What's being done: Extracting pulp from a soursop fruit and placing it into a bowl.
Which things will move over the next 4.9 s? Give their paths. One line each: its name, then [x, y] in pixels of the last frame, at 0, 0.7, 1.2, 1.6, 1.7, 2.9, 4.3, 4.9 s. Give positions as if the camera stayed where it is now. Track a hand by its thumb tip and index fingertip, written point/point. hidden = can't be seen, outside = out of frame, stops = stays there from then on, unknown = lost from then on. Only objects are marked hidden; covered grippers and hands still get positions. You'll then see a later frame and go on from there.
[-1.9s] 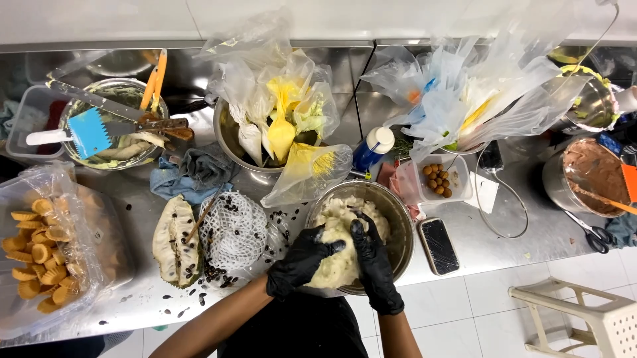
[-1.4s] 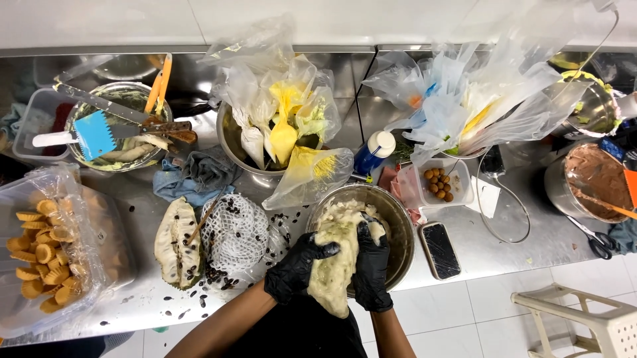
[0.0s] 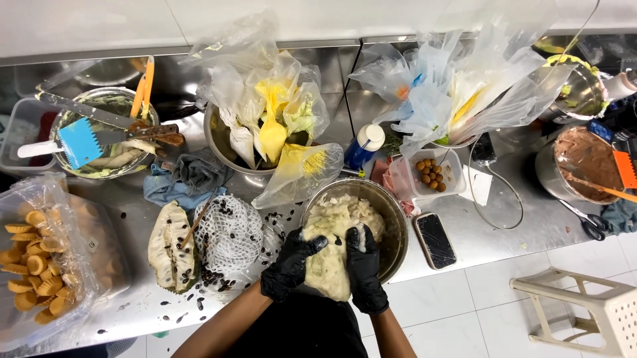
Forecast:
pale soursop piece with pulp: [328, 254] [329, 261] [327, 250] [326, 249] [325, 251] [328, 250] [319, 246] [316, 250]
left hand: [324, 241]/[328, 230] [335, 241]/[340, 229] [330, 240]/[335, 229] [333, 241]/[329, 232] [333, 241]/[331, 231] [320, 243]/[328, 234] [307, 246]/[316, 245] [300, 247]/[312, 235]
right hand: [350, 232]/[350, 224] [345, 229]/[346, 221] [361, 226]/[359, 215] [335, 226]/[342, 207] [335, 224]/[341, 210] [371, 211]/[359, 207] [347, 226]/[347, 214] [352, 234]/[347, 224]

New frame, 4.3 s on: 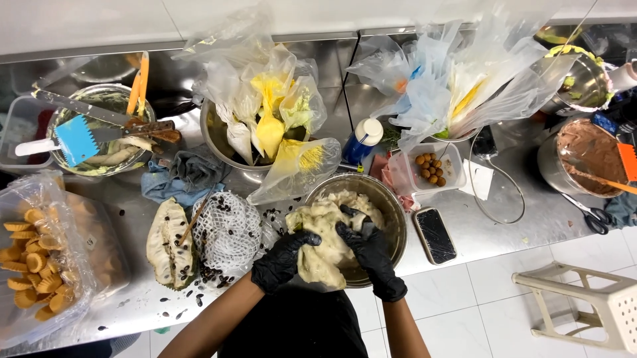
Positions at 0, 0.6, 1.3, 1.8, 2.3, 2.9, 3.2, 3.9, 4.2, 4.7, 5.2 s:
pale soursop piece with pulp: [320, 244] [316, 247] [314, 247] [308, 242] [303, 240] [300, 243] [294, 244] [296, 245] [299, 247] [292, 244] [264, 240]
left hand: [307, 244]/[316, 242] [300, 244]/[313, 232] [298, 241]/[311, 229] [293, 238]/[305, 227] [285, 238]/[293, 231] [281, 236]/[290, 228] [271, 234]/[283, 227] [272, 235]/[284, 222] [277, 238]/[291, 215] [270, 235]/[285, 221] [234, 238]/[250, 213]
right hand: [347, 223]/[347, 211] [352, 231]/[347, 221] [352, 231]/[347, 224] [359, 221]/[344, 220] [360, 231]/[348, 228] [369, 215]/[360, 210] [379, 220]/[379, 205] [352, 232]/[348, 209] [335, 241]/[328, 223] [351, 239]/[340, 236] [315, 242]/[305, 230]

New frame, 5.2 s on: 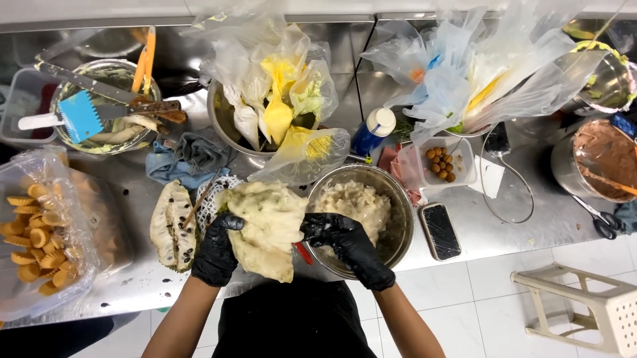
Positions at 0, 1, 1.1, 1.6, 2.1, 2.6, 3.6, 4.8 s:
pale soursop piece with pulp: [267, 227] [286, 231] [283, 231] [283, 233] [285, 235] [286, 236] [275, 229] [260, 227]
left hand: [237, 223]/[254, 199] [259, 224]/[273, 213] [259, 226]/[272, 214] [257, 228]/[272, 216] [257, 228]/[272, 216] [262, 229]/[280, 213] [248, 225]/[269, 205] [230, 225]/[239, 192]
right hand: [319, 231]/[309, 218] [389, 196]/[392, 192] [391, 198]/[392, 193] [381, 209]/[369, 205] [371, 211]/[365, 203] [361, 218]/[355, 203] [361, 216]/[347, 199] [305, 243]/[300, 227]

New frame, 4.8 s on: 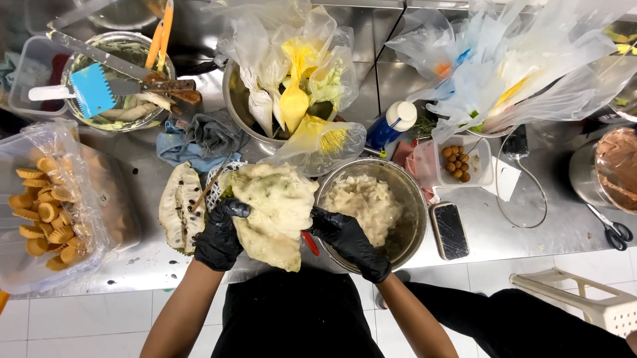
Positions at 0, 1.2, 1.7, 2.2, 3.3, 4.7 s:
left hand: [243, 210]/[252, 177] [239, 208]/[245, 205] [245, 209]/[248, 208] [246, 209]/[251, 208] [253, 211]/[270, 193] [248, 214]/[258, 206]
right hand: [316, 233]/[312, 216] [348, 231]/[354, 199] [372, 208]/[376, 193] [358, 225]/[359, 219] [363, 215]/[358, 210] [356, 212]/[350, 203]

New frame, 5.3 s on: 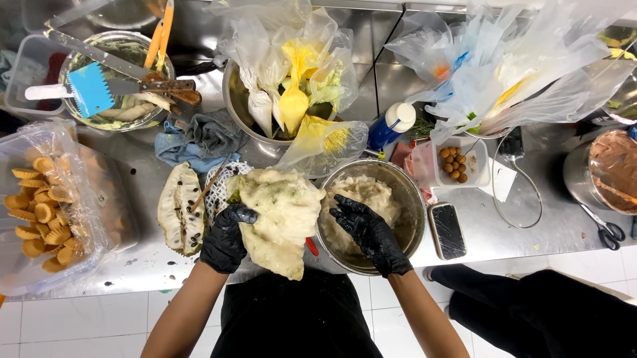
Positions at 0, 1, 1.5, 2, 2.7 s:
left hand: [246, 214]/[254, 208] [238, 218]/[243, 209] [239, 219]/[249, 206] [245, 220]/[259, 173] [237, 215]/[241, 214]
right hand: [348, 214]/[339, 200] [303, 240]/[304, 214] [302, 239]/[303, 209] [302, 240]/[303, 208] [362, 230]/[360, 214]

